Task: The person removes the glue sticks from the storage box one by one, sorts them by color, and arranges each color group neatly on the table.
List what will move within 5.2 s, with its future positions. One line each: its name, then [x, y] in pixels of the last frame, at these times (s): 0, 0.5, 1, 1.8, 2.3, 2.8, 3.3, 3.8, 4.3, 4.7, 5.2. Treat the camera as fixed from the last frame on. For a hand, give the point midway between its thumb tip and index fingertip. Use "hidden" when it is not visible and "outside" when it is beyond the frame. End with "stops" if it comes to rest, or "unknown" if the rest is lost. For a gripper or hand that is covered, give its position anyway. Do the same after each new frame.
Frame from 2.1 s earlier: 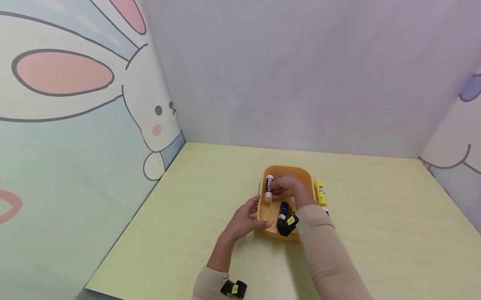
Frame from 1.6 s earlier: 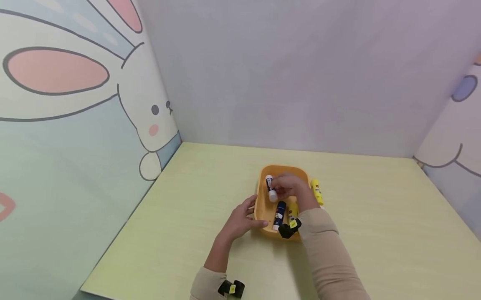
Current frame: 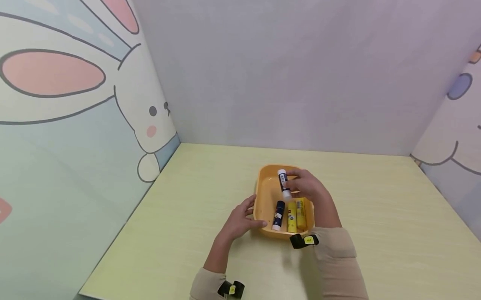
navy glue stick with white cap: [285, 184] [296, 189] [305, 195] [314, 201] [326, 205] [332, 208] [337, 212] [342, 218] [344, 221] stops
right hand: [285, 181] [297, 185] [307, 189] [318, 196] [330, 200] [337, 204] [341, 210] [347, 216] stops

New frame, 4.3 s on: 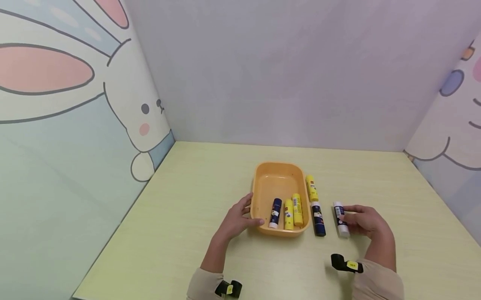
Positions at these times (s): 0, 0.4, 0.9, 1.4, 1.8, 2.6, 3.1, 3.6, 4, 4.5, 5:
right hand: [345, 216] [344, 216] [346, 214] [351, 210] [349, 202] [326, 195] [311, 193] [303, 188] [294, 189] [284, 196] [276, 197]

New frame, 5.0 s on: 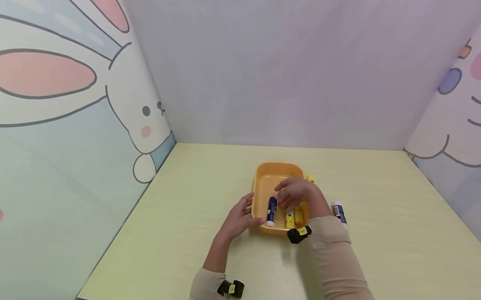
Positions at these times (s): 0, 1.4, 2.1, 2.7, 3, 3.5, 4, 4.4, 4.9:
navy glue stick with blue cap: [271, 212] [261, 209] [261, 209] [265, 207] [269, 203] [276, 200] [286, 197] [297, 195] [308, 198]
right hand: [277, 196] [264, 203] [262, 207] [264, 202] [267, 197] [276, 192] [287, 187] [298, 186] [309, 188]

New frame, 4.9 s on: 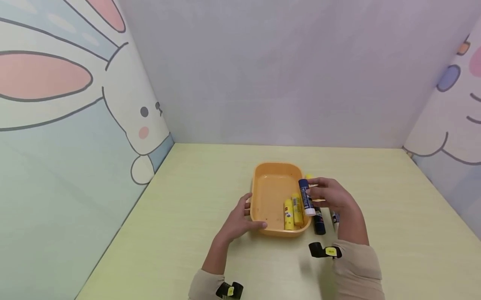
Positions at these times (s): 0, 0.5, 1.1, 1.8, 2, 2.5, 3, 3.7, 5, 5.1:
navy glue stick with blue cap: [307, 197] [314, 199] [327, 203] [337, 208] [341, 210] [349, 214] [360, 217] [367, 221] stops
left hand: [260, 210] [259, 208] [257, 207] [254, 205] [254, 205] [253, 205] stops
right hand: [308, 188] [316, 190] [331, 194] [342, 200] [346, 203] [355, 207] [364, 211] [371, 216] [372, 212] unknown

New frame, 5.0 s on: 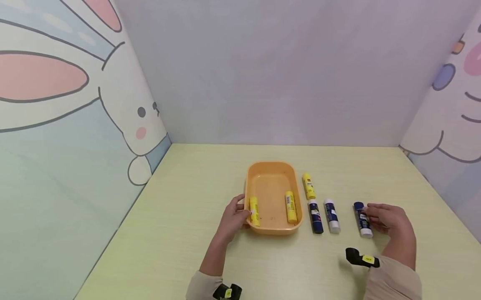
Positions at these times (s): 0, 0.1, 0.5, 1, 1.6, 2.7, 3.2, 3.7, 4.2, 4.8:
yellow glue stick: [291, 207] [291, 207] [291, 207] [291, 207] [291, 207] [291, 207] [291, 207] [291, 207] [286, 207] [279, 208]

